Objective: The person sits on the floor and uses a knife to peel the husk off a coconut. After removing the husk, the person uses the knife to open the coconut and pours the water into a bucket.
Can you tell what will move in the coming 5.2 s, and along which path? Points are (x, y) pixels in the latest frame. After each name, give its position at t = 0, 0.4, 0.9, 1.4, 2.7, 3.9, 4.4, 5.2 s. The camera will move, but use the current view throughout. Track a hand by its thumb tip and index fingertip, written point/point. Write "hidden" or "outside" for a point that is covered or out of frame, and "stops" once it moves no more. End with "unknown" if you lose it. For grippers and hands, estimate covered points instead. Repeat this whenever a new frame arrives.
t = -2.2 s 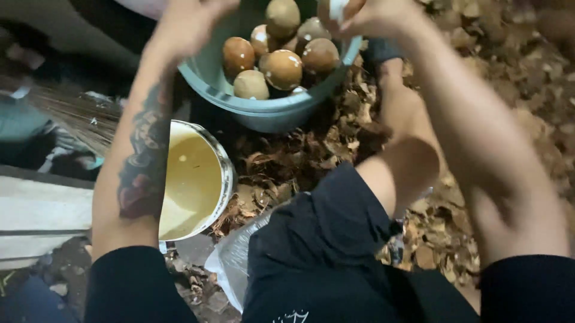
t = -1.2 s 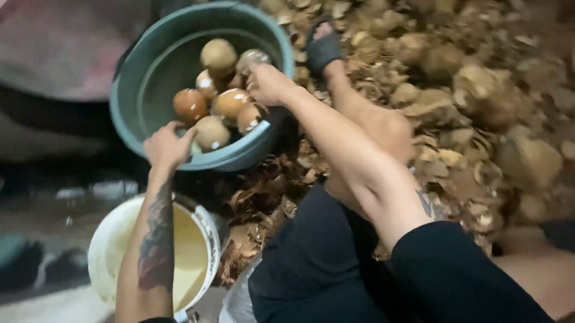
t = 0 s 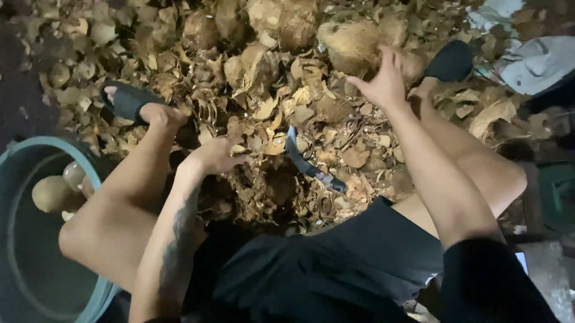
brown fibrous coconut: (352, 47) (351, 38) (322, 115) (260, 173) (281, 173) (271, 181) (275, 178) (270, 179)
strip of coconut husk: hidden hidden hidden hidden hidden (313, 171) (281, 116) (294, 95)
left hand: (249, 157)/(242, 139) (231, 162)/(223, 139) (274, 172)/(266, 122) (281, 186)/(265, 124) (297, 190)/(275, 143) (256, 173)/(280, 125) (247, 145)/(275, 124) (250, 172)/(273, 122)
right hand: (347, 77)/(379, 46) (334, 59)/(368, 22) (341, 92)/(341, 80) (287, 152)/(295, 98) (286, 120)/(298, 129) (370, 110)/(341, 150) (289, 126)/(297, 140) (300, 109)/(297, 95)

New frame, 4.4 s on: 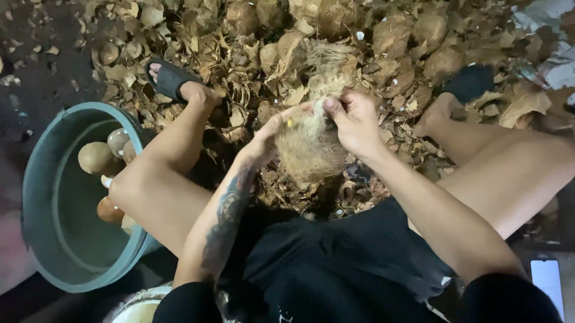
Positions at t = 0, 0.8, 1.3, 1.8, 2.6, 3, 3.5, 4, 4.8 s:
brown fibrous coconut: (310, 145) (304, 149) (319, 149) (313, 154) (308, 119) (305, 135) (302, 128) (303, 174) (316, 160)
strip of coconut husk: (328, 76) (345, 52) (394, 48) (449, 74) (517, 107) stops
strip of coconut husk: hidden hidden hidden hidden hidden hidden hidden (263, 197) (318, 107)
left hand: (282, 117)/(310, 102) (282, 145)/(307, 100) (300, 149)/(321, 106) (308, 122)/(328, 97) (280, 97)/(296, 96) (295, 98)/(298, 99) (278, 98)/(308, 106) (291, 166)/(321, 139) (315, 153)/(326, 107)
right hand: (326, 100)/(332, 116) (340, 83)/(338, 69) (370, 75)/(363, 92) (505, 69)/(518, 61) (350, 114)/(358, 82) (281, 135)/(298, 123) (310, 88)/(312, 122) (298, 113)/(304, 147) (297, 129)/(301, 93)

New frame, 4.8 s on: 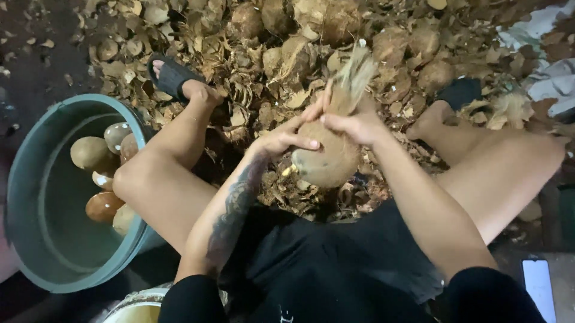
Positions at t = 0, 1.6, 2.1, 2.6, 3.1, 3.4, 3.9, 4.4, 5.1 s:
brown fibrous coconut: (325, 154) (319, 151) (291, 135) (292, 113) (295, 108) (295, 110) (289, 113) (287, 111) (282, 119)
curved knife with dark handle: (352, 166) (352, 166) (352, 166) (352, 166) (352, 166) (352, 166) (352, 166) (326, 158) (326, 154)
strip of coconut husk: (350, 83) (574, 59) (506, 116) (509, 122) stops
left hand: (325, 146)/(335, 104) (301, 148)/(319, 120) (271, 120)/(285, 103) (281, 99)/(278, 98) (297, 109)/(269, 104) (311, 126)/(274, 97) (269, 94)/(281, 100) (237, 97)/(280, 90) (261, 101)/(271, 100)
right hand: (308, 122)/(311, 90) (541, 55)/(565, 62) (477, 137)/(511, 126) (331, 145)/(327, 148) (300, 146)/(309, 160) (307, 157)/(316, 171) (332, 161)/(336, 159) (341, 165)/(346, 180) (339, 174)/(341, 171)

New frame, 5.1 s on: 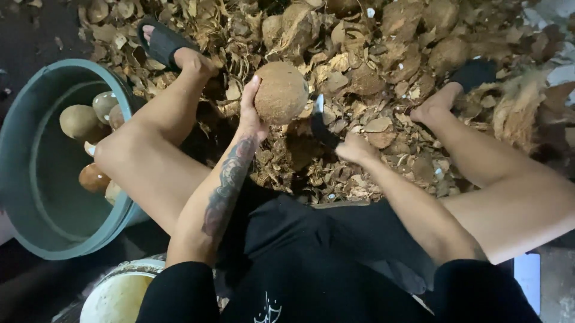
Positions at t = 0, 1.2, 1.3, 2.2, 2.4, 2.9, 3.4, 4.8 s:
brown fibrous coconut: (279, 92) (305, 96) (313, 99) (289, 112) (292, 91) (283, 107) (286, 108) (289, 111)
curved knife with dark handle: (323, 133) (362, 115) (374, 115) outside outside (338, 130) (349, 137) (351, 149)
left hand: (256, 72)/(269, 72) (285, 82)/(292, 71) (297, 91)/(295, 74) (266, 86)/(283, 89) (252, 74)/(290, 72) (260, 92)/(280, 90) (268, 95)/(279, 92) (271, 93)/(287, 93)
right hand: (338, 154)/(341, 150) (325, 109)/(321, 118) (330, 104)/(325, 116) (390, 188)/(403, 181) (398, 203)/(411, 202) (327, 182)/(332, 185) (339, 173)/(348, 179) (320, 192)/(326, 197)

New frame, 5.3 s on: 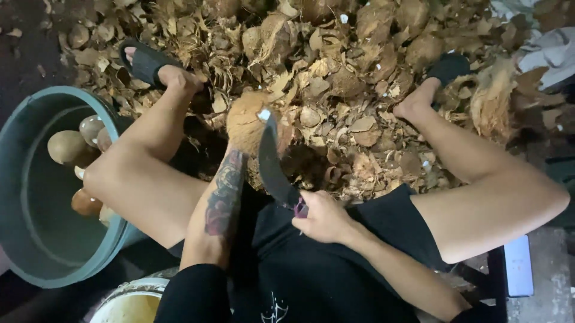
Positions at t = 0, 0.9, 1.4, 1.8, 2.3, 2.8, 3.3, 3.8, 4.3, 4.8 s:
brown fibrous coconut: (253, 121) (270, 114) (267, 116) (267, 115) (270, 111) (261, 110) (275, 123) (264, 114) stops
curved knife with dark handle: (274, 175) (329, 175) (322, 168) (442, 193) (349, 170) (330, 158) (330, 158) (303, 159) (401, 208) (448, 181)
left hand: (268, 103)/(274, 103) (242, 103)/(266, 99) (240, 106)/(263, 101) (242, 103)/(264, 99) (244, 101)/(266, 98) (231, 98)/(260, 93) (248, 104)/(268, 100) (238, 102)/(256, 95) (242, 107)/(262, 102) (241, 104)/(261, 99)
right hand: (293, 217)/(306, 219) (306, 198)/(314, 197) (317, 191)/(318, 196) (331, 209)/(332, 213) (312, 217)/(315, 224) (321, 188)/(326, 197) (325, 182)/(326, 188) (311, 185)/(315, 186) (319, 183)/(323, 183) (325, 183)/(330, 188)

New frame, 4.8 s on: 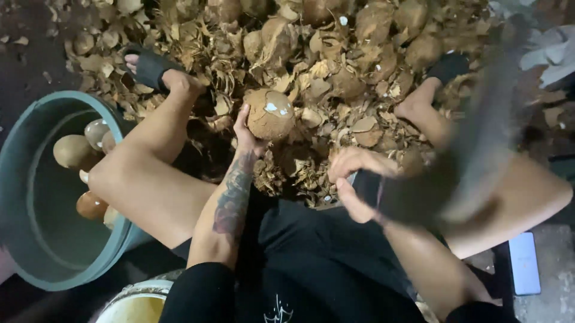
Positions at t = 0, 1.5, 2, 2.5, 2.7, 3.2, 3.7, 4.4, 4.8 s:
curved knife with dark handle: (454, 170) (336, 157) (321, 161) (364, 186) (325, 156) (318, 157) (364, 186) (320, 155) (333, 152)
left hand: (243, 102)/(262, 97) (240, 97)/(265, 93) (250, 100)/(268, 97) (255, 101)/(262, 103) (243, 97)/(265, 94) (245, 98)/(262, 95) (241, 102)/(261, 97) (246, 102)/(264, 99) (245, 99)/(262, 95)
right hand: (329, 177)/(334, 182) (327, 174)/(331, 181) (321, 180)/(323, 182) (328, 181)/(329, 180) (323, 181)/(326, 187) (316, 182)/(320, 187) (318, 176)/(321, 177) (320, 179)/(327, 185) (322, 216)/(328, 220)

